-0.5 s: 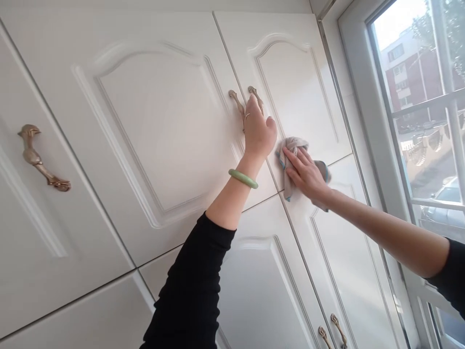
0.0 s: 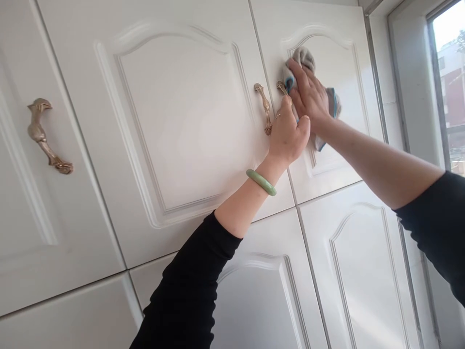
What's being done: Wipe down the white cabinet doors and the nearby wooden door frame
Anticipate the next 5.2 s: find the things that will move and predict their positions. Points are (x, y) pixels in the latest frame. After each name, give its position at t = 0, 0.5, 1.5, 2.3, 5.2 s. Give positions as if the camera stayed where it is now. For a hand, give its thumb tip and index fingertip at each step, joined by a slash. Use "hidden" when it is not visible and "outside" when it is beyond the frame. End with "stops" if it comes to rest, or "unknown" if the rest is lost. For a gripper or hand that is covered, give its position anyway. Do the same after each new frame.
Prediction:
gray cleaning cloth with blue trim: (309, 92) (290, 94) (306, 61) (356, 51) outside
left hand: (298, 116)/(295, 91) (297, 129)/(304, 117) (296, 135)/(302, 127) (296, 136)/(298, 131) outside/(368, 311)
right hand: (288, 88)/(287, 61) (276, 93)/(262, 79) (289, 75)/(283, 56) (344, 43)/(334, 30) outside/(430, 344)

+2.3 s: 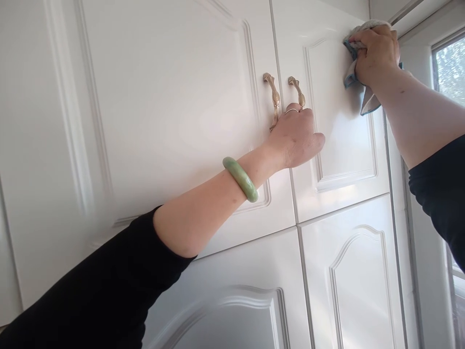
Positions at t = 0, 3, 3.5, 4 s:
gray cleaning cloth with blue trim: (369, 66) outside outside hidden
left hand: (306, 142)/(311, 136) outside (386, 302)/(380, 300) (336, 129)/(316, 101)
right hand: (360, 55)/(349, 42) outside outside/(393, 308) unknown

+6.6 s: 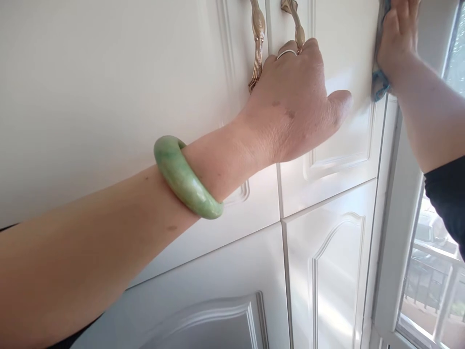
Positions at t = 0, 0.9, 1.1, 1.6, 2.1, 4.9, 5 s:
gray cleaning cloth with blue trim: hidden (327, 102) outside outside outside outside outside
left hand: (339, 93)/(317, 85) (309, 143)/(311, 91) (301, 230)/(305, 170) (281, 298)/(303, 220) (206, 230)/(207, 148) unknown

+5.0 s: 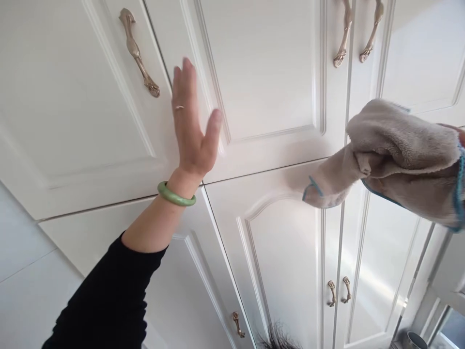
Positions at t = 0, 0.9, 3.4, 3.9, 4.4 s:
gray cleaning cloth with blue trim: (396, 163) (352, 44) hidden hidden (319, 153)
left hand: (218, 116)/(193, 56) (224, 135)/(196, 93) (245, 222)/(250, 181) (353, 274)/(335, 226) unknown
right hand: (408, 148)/(420, 156) (298, 99)/(358, 3) unknown

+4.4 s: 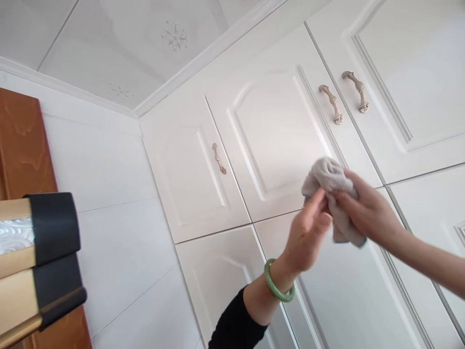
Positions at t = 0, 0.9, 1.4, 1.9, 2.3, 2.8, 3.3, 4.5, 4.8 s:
gray cleaning cloth with blue trim: (334, 196) (253, 96) (266, 84) (301, 114) (376, 155) (346, 176) (291, 196) (264, 283) (263, 293)
right hand: (331, 190)/(321, 165) (233, 110)/(230, 100) (265, 89)/(262, 94) (306, 119)/(293, 102) (376, 156)/(349, 144) (341, 187)/(331, 174) (286, 202)/(271, 198) unknown

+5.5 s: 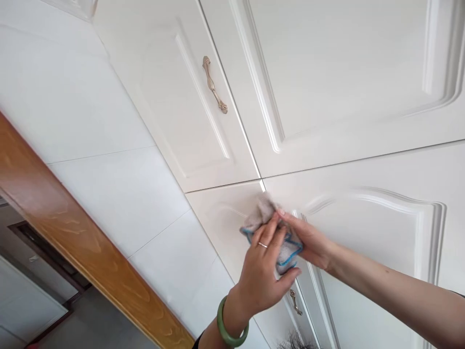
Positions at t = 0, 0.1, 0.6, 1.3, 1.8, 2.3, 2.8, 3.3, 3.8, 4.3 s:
gray cleaning cloth with blue trim: (272, 235) (285, 208) (308, 132) (289, 69) outside outside (428, 79) (286, 143) (411, 20) (236, 6)
left hand: (292, 262)/(288, 234) (300, 263)/(302, 236) (284, 181)/(264, 152) (289, 173)/(267, 141) (288, 166)/(264, 133) (287, 164)/(265, 131) (287, 163)/(266, 129) (267, 161)/(251, 126) (262, 194)/(240, 161) (265, 195)/(243, 165)
right hand: (274, 210)/(261, 223) (285, 198)/(275, 193) (294, 158)/(281, 156) (273, 116)/(261, 92) (226, 17)/(239, 11) outside (380, 125)/(374, 81) (276, 163)/(253, 158) (343, 93)/(368, 27) (226, 34)/(245, 12)

